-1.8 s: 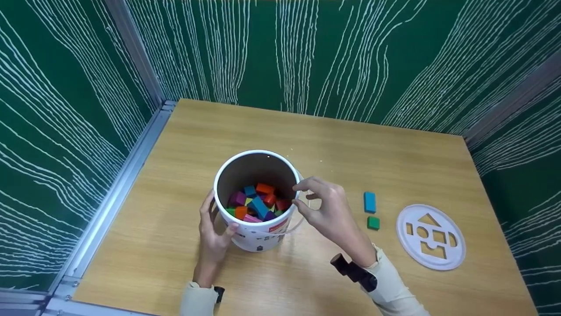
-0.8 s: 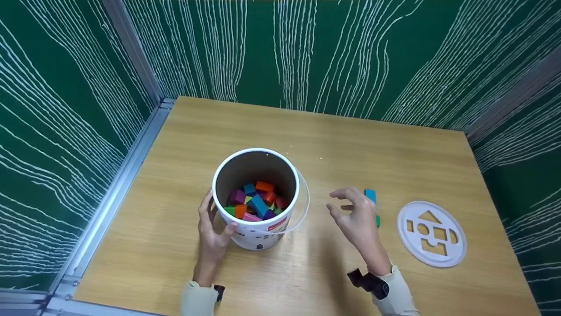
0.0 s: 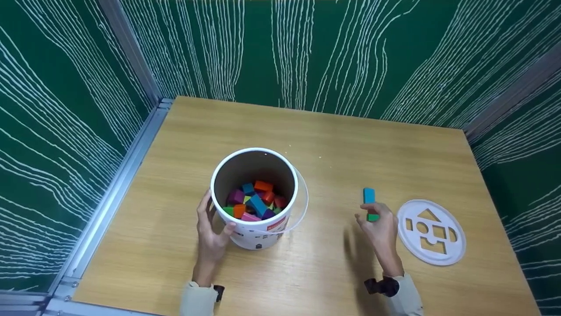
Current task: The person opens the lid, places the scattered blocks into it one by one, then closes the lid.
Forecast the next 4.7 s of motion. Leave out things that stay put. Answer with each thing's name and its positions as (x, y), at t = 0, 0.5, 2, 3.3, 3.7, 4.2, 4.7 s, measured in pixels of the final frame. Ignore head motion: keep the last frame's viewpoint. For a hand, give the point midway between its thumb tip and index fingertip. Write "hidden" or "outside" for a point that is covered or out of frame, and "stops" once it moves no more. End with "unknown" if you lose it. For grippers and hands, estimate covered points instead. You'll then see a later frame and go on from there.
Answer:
green cube block: (373, 218) (374, 218) (369, 219) (354, 205) (347, 198) (337, 191) (327, 187)
right hand: (370, 209) (378, 212) (379, 214) (365, 201) (358, 196) (349, 189) (340, 185)

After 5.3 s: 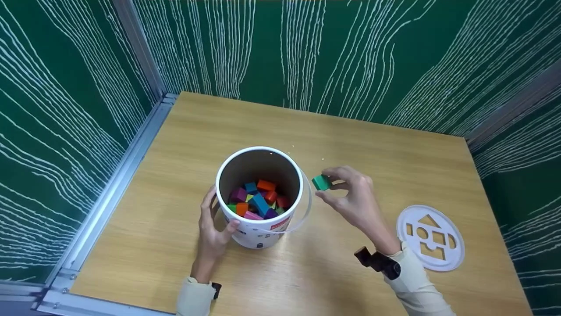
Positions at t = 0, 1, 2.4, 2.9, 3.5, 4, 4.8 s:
green cube block: (322, 183) (297, 182) (278, 185) (278, 187) (280, 194) (282, 199) (282, 199)
right hand: (329, 182) (304, 181) (288, 185) (286, 187) (283, 194) (290, 191) (323, 186)

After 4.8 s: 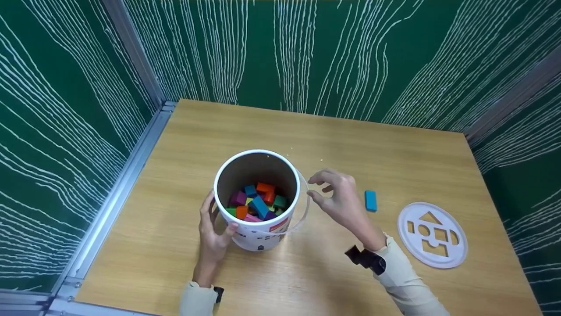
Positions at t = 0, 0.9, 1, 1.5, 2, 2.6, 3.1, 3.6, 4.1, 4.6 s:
right hand: (319, 186) (347, 189) (349, 190) (359, 193) (369, 197) (379, 200) (380, 200) stops

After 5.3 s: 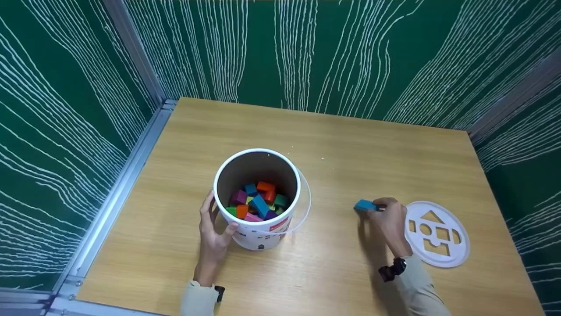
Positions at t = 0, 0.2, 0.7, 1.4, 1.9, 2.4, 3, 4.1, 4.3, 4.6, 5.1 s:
blue rectangular block: (366, 206) (364, 206) (362, 207) (356, 204) (349, 201) (342, 197) (334, 189) (319, 178) (315, 177) (306, 177) (292, 178)
right hand: (383, 204) (381, 203) (377, 203) (372, 201) (366, 198) (358, 194) (351, 187) (333, 177) (329, 175) (320, 175) (304, 177)

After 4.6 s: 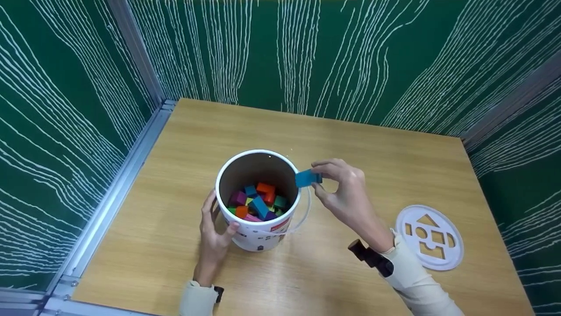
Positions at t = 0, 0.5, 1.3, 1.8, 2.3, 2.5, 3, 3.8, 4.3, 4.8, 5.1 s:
blue rectangular block: (308, 178) (293, 180) (277, 195) (267, 210) stops
right hand: (322, 176) (306, 178) (286, 191) (288, 194) (316, 194) (328, 197) (359, 214) (420, 241) (442, 260) (443, 269) (446, 269)

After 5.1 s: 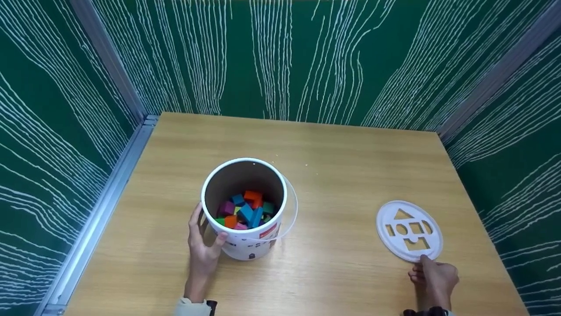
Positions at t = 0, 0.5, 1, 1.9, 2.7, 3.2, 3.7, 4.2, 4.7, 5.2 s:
white shape-sorter lid: (409, 231) (409, 225) (405, 210) (360, 177) (310, 179) (286, 184) (269, 187) (257, 185) (252, 191) (252, 192)
right hand: (434, 259) (444, 243) (430, 218) (379, 204) (334, 211) (310, 213) (295, 211) (287, 210) stops

